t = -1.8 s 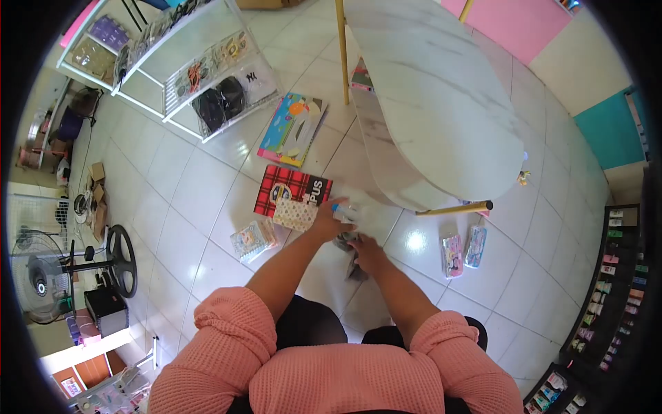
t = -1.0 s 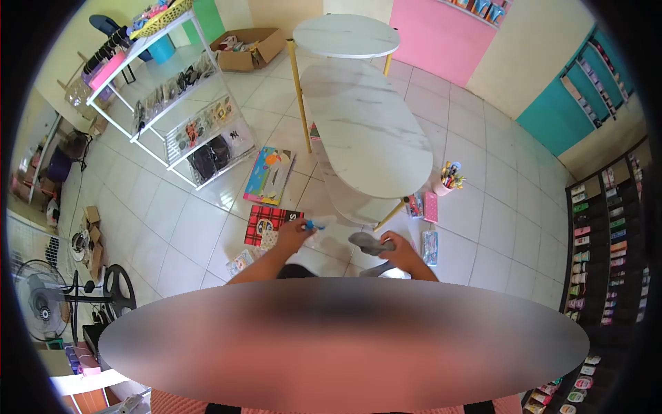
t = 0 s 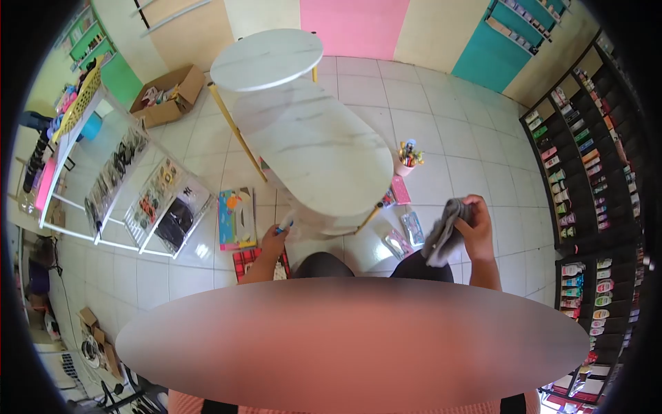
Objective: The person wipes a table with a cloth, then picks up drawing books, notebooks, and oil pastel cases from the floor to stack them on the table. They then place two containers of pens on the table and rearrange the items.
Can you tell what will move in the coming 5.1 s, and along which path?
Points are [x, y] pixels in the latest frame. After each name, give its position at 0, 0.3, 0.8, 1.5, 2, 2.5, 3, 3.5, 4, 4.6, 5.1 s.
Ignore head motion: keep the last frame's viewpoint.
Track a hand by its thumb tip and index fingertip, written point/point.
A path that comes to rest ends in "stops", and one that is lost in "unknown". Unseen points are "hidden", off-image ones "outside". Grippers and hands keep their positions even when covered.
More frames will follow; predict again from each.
gray cleaning cloth: [447, 233] [411, 172] [384, 103] [332, 127] [302, 115] [315, 116] [330, 118] [327, 135] [323, 155] [293, 123] [255, 194]
left hand: [287, 227]/[284, 228] [286, 225]/[280, 223] [283, 235]/[271, 230] [361, 155]/[349, 130] [305, 110]/[298, 97] [284, 96]/[276, 84] [343, 131]/[342, 113] [283, 105]/[283, 100] [335, 194]/[344, 175] [306, 130]/[303, 113] [235, 183]/[245, 180]
right hand: [457, 220]/[464, 202] [456, 200]/[455, 180] [410, 149]/[406, 129] [357, 150]/[351, 137] [379, 167]/[386, 168] [388, 162]/[386, 162] [387, 161]/[385, 162] [388, 162]/[387, 162] [386, 170]/[384, 174] [385, 161]/[386, 165] [382, 164]/[387, 159]

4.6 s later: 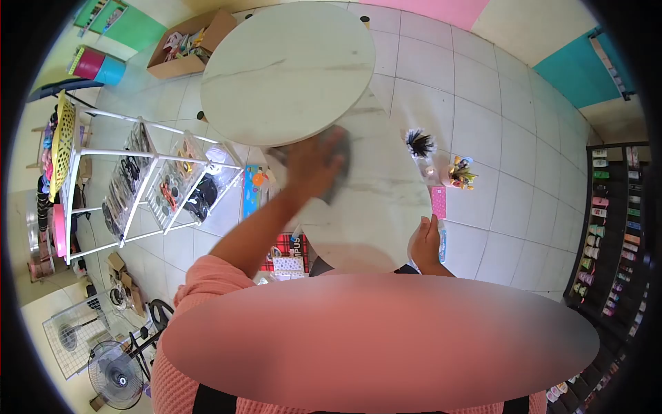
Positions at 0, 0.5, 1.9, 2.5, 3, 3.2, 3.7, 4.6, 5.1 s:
gray cleaning cloth: [321, 164] [273, 230] [313, 69] [373, 232] [315, 184] [327, 194] [338, 216] [377, 200] [395, 204]
left hand: [339, 158]/[339, 134] [251, 221]/[263, 212] [346, 92]/[351, 63] [366, 253]/[383, 243] [342, 200]/[343, 177] [354, 213]/[356, 189] [360, 231]/[364, 210] [386, 212]/[373, 185] [399, 229]/[393, 200]
right hand: [425, 218]/[426, 213] [421, 218]/[429, 208] [384, 227]/[401, 191] [393, 225]/[399, 193] [396, 216]/[399, 193] [396, 207]/[400, 186] [445, 270]/[449, 265] [435, 262]/[455, 285] [431, 263]/[451, 286]

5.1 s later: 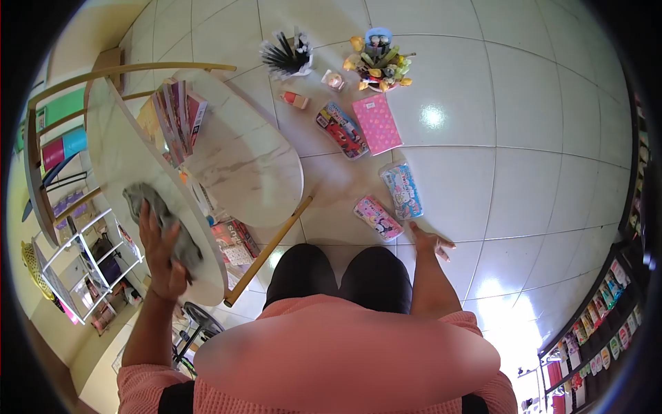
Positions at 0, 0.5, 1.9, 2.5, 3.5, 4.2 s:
gray cleaning cloth: [163, 223] [172, 244] [136, 158] [105, 116] [155, 244] [145, 170]
left hand: [178, 259]/[169, 213] [181, 257]/[168, 220] [141, 161]/[137, 133] [102, 114]/[100, 98] [125, 266]/[108, 237] [285, 262]/[272, 267]
right hand: [407, 216]/[449, 244] [411, 220]/[452, 248] [413, 219]/[452, 243] [410, 219]/[452, 237] [250, 278]/[248, 262] [139, 186]/[120, 160]

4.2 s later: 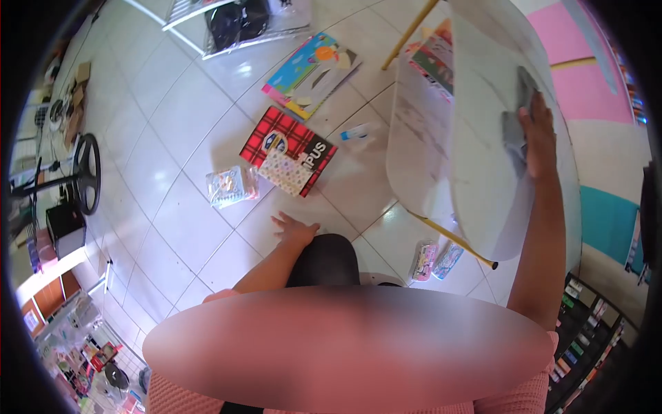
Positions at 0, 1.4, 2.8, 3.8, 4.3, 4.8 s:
gray cleaning cloth: [519, 124] [545, 146] [374, 269] [358, 211] stops
left hand: [318, 227]/[283, 214] [307, 210]/[255, 206] [293, 209]/[272, 212] [292, 91]/[264, 76] [303, 102]/[269, 87] [302, 107]/[276, 95]
right hand: [513, 116]/[526, 92] [534, 140]/[542, 123] [378, 277]/[379, 261] [350, 230]/[352, 231] [381, 253]/[376, 256] [309, 174]/[318, 162]

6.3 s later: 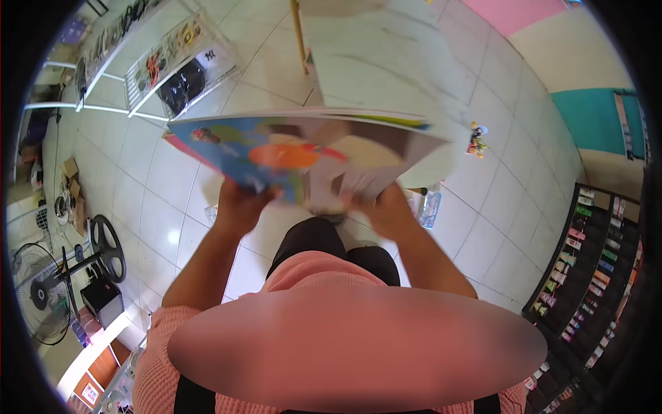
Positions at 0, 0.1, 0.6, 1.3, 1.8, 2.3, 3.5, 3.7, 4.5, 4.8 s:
stack of colorful drawing books: [305, 155] [371, 128] [450, 102] [436, 102] [450, 265] [429, 286] [385, 136] [377, 132] stops
left hand: [278, 190]/[268, 164] [314, 148]/[306, 119] [388, 119]/[382, 88] [379, 117]/[375, 94] [377, 245]/[389, 220] [399, 241]/[394, 240] [356, 132]/[355, 130] [352, 132]/[340, 126] [370, 158]/[339, 127] [364, 151]/[334, 123]
right hand: [345, 195]/[345, 178] [390, 156]/[388, 145] [432, 135]/[440, 112] [423, 134]/[429, 122] [502, 255]/[499, 216] [428, 287]/[425, 273] [407, 142]/[405, 139] [390, 144]/[398, 130] [398, 151]/[407, 137] [401, 153]/[408, 139]

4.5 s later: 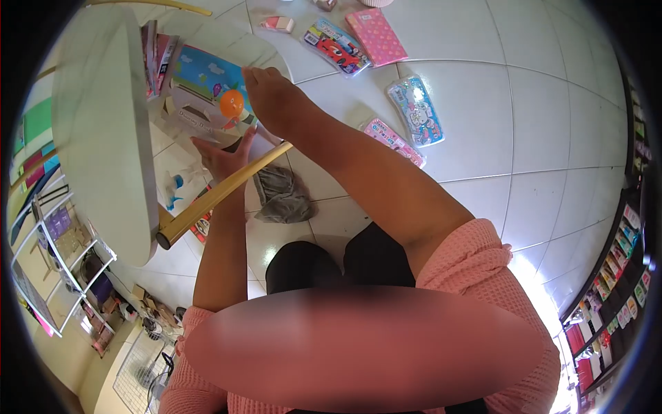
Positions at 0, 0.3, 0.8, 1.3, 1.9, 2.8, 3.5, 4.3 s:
stack of colorful drawing books: [212, 98] [216, 100] [218, 98] [223, 97] [250, 105] hidden [210, 103] [210, 103]
small cream patterned notebook: hidden hidden hidden hidden hidden [221, 232] [231, 242] [211, 222]
left hand: [253, 132]/[191, 143] [234, 135]/[191, 140] [243, 134]/[201, 134] [260, 141]/[198, 133] [267, 157]/[207, 127] [241, 236]/[230, 239] [231, 247]/[230, 243] [222, 262]/[228, 257]
right hand: [258, 97]/[249, 69] [263, 94]/[253, 69] [270, 101]/[255, 63] [270, 98]/[256, 65] [270, 93]/[253, 64] [367, 164]/[376, 146] [263, 243]/[244, 230] [223, 226]/[202, 214]

